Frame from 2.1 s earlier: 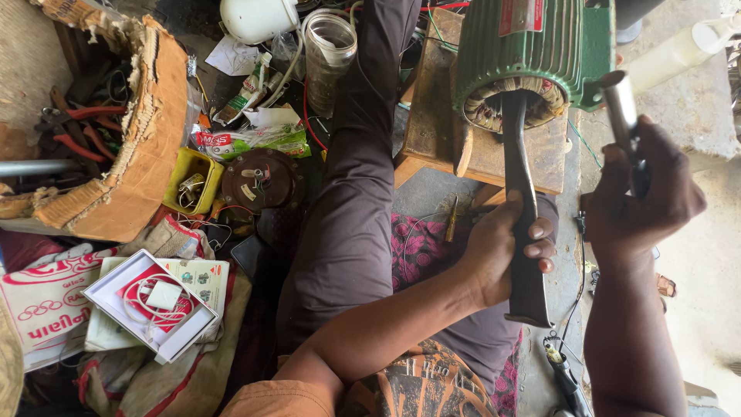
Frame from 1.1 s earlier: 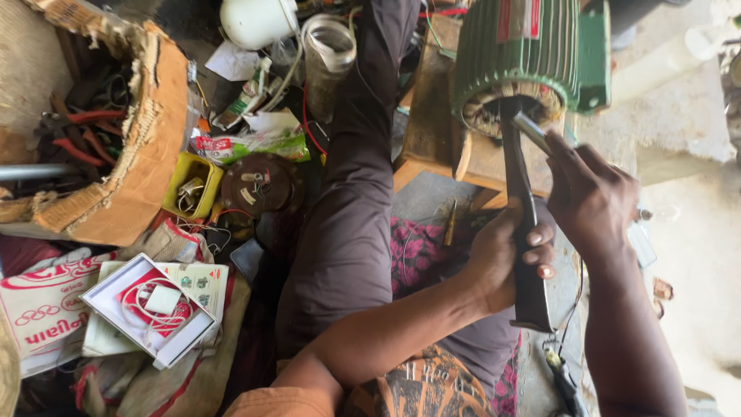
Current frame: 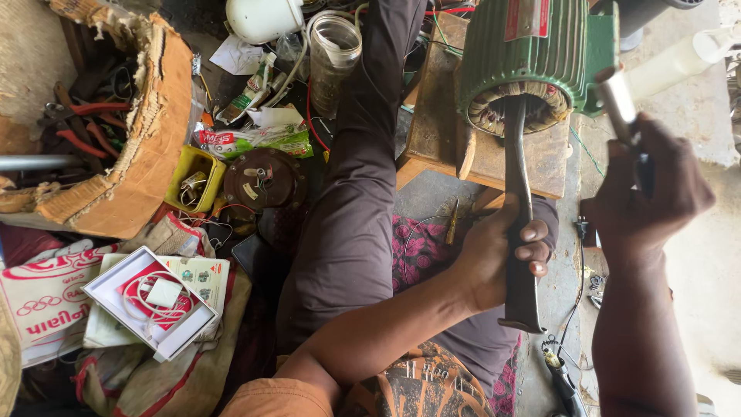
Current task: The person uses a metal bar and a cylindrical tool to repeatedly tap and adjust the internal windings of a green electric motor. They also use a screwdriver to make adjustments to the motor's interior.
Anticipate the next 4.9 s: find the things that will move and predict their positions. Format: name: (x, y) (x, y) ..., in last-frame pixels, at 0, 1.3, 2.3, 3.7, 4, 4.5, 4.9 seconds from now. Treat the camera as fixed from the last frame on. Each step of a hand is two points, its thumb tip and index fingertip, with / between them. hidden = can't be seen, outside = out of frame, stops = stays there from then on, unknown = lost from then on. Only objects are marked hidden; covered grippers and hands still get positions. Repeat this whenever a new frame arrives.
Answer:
shiny cylindrical metal tool: (628, 130) (616, 127) (567, 156) (584, 162) (585, 159) (560, 168) (578, 155)
left hand: (508, 195)/(525, 218) (516, 190)/(533, 215) (522, 202)/(541, 225) (526, 206)/(541, 228) (525, 206)/(542, 228) (523, 203)/(540, 220) (522, 198)/(539, 222)
right hand: (631, 142)/(638, 125) (620, 139)/(630, 122) (570, 162)/(569, 144) (591, 178)/(589, 160) (591, 172)/(591, 150) (566, 181)/(569, 160) (586, 173)/(589, 151)

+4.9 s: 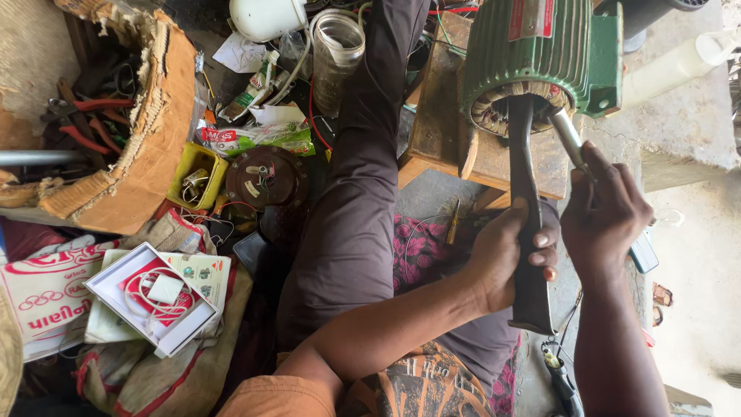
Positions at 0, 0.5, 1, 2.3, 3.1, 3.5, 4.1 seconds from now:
shiny cylindrical metal tool: (578, 155) (582, 141) (562, 148) (596, 140) (711, 141) (710, 138) (594, 153)
left hand: (521, 197)/(538, 222) (515, 196)/(531, 218) (515, 198)/(529, 217) (505, 207)/(521, 224) (520, 193)/(536, 217) (517, 212)/(534, 237) (525, 212)/(544, 234)
right hand: (586, 173)/(588, 151) (586, 156)/(585, 136) (564, 157)/(557, 140) (607, 153)/(610, 139) (693, 154)/(684, 139) (681, 158)/(682, 145) (588, 164)/(600, 131)

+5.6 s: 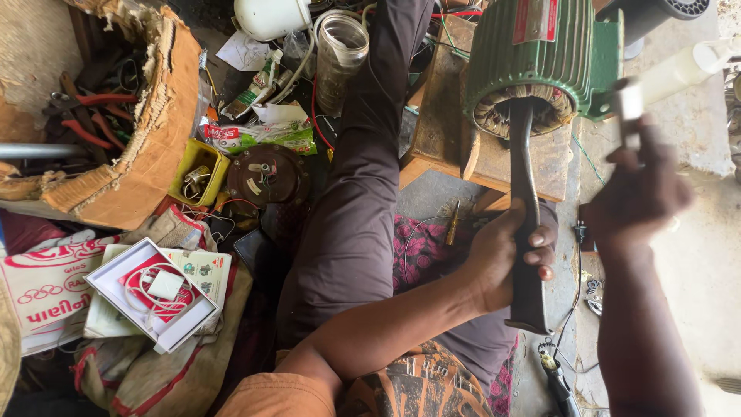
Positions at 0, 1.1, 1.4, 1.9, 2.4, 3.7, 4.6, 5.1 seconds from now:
flat dark metal bar: (526, 215) (530, 212) (530, 221) (526, 225) (528, 217) (530, 217) (527, 299) (478, 334)
shiny cylindrical metal tool: (634, 133) (645, 124) (587, 139) (616, 136) (663, 122) (652, 119) (546, 249) (465, 284)
left hand: (519, 198)/(532, 222) (523, 191)/(543, 216) (520, 209)/(535, 229) (516, 211)/(535, 238) (521, 206)/(536, 226) (526, 203)/(545, 222) (538, 331)/(536, 331) (530, 182)/(514, 123)
right hand: (618, 154)/(609, 142) (636, 147)/(636, 123) (593, 150)/(584, 143) (629, 150)/(616, 139) (671, 145)/(666, 142) (668, 128)/(663, 105) (515, 265)/(529, 232) (450, 297)/(451, 268)

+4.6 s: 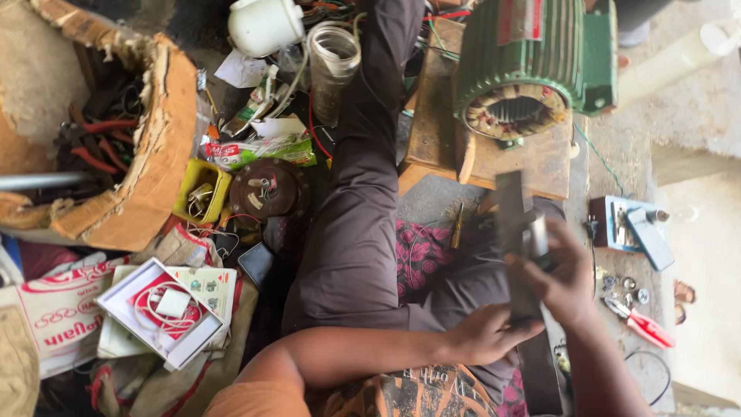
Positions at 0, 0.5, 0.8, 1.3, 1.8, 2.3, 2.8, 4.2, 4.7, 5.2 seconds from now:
flat dark metal bar: (527, 295) (481, 332) (485, 327) (452, 314) stops
shiny cylindrical metal tool: (537, 246) (462, 283) (464, 277) (410, 198) stops
small yellow-handled screwdriver: (457, 227) (457, 227) (457, 227) (477, 216) (507, 198) (512, 177) (519, 152) hidden hidden hidden
left hand: (538, 328)/(538, 328) (521, 177)/(501, 118) (517, 170)/(503, 112) (504, 137)/(509, 121) (467, 55)/(473, 36) (495, 146)/(496, 135) (504, 157)/(508, 132) stops
right hand: (512, 262)/(525, 228) (452, 296)/(452, 267) (450, 292)/(451, 261) (452, 231)/(463, 219) (498, 213)/(507, 196) (508, 138)/(507, 119) (514, 135)/(508, 126) (513, 141)/(509, 139) (516, 148)/(508, 139) (511, 143)/(506, 137)

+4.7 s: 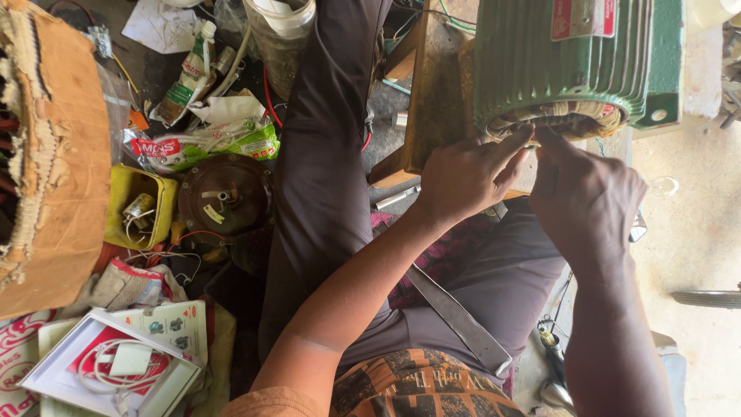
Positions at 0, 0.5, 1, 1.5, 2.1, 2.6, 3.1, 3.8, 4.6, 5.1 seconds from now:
flat dark metal bar: (442, 302) (442, 302) (442, 302) (442, 302) (442, 302) (442, 302) (442, 302) (442, 302) (442, 309) (544, 309)
shiny cylindrical metal tool: (398, 197) (398, 197) (398, 197) (398, 197) (398, 197) (398, 197) hidden hidden (431, 218) outside
small yellow-handled screwdriver: hidden hidden hidden (554, 151) (569, 146) (563, 134) (571, 130) (553, 198) hidden hidden
left hand: (522, 156)/(528, 127) (519, 155)/(528, 124) (519, 156)/(524, 120) (520, 152)/(529, 115) (514, 153)/(524, 127) (519, 150)/(530, 111) (522, 138)/(533, 118) (520, 139)/(531, 112) (427, 268)/(423, 270) (570, 281)/(563, 258)
right hand: (546, 147)/(534, 130) (542, 142)/(535, 130) (543, 154)/(536, 131) (557, 151)/(540, 122) (551, 144)/(546, 116) (566, 155)/(552, 119) (562, 151)/(553, 120) (545, 214)/(541, 195) (429, 210)/(415, 192) (585, 361)/(545, 313)

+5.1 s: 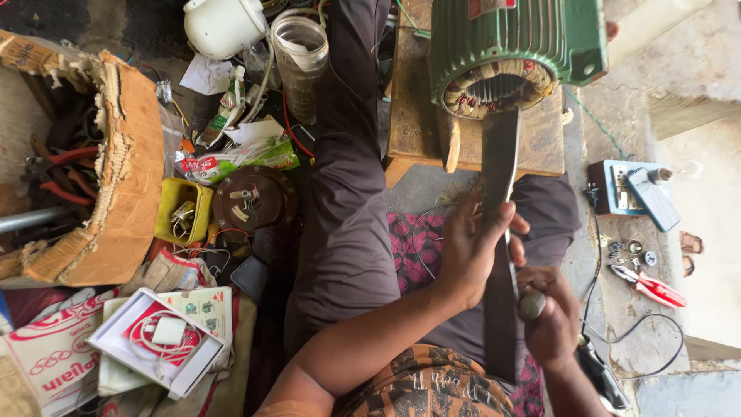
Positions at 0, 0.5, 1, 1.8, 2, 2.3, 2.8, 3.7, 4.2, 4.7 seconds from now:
flat dark metal bar: (499, 246) (513, 221) (521, 212) stops
shiny cylindrical metal tool: (534, 308) (520, 278) (523, 217) (490, 128) (479, 127) (467, 126) (458, 126) (477, 127) (475, 133) (485, 129)
left hand: (507, 208)/(509, 199) (493, 149)/(518, 148) (493, 155)/(521, 162) (495, 152)/(519, 159) stops
right hand: (551, 302)/(523, 273) (508, 261)/(533, 218) (561, 218)/(588, 198) (559, 125)/(539, 97) (550, 123)/(528, 94) (546, 120)/(517, 101) (536, 108)/(514, 102) (557, 114)/(539, 104) (547, 122)/(529, 115) (568, 116)/(549, 105)

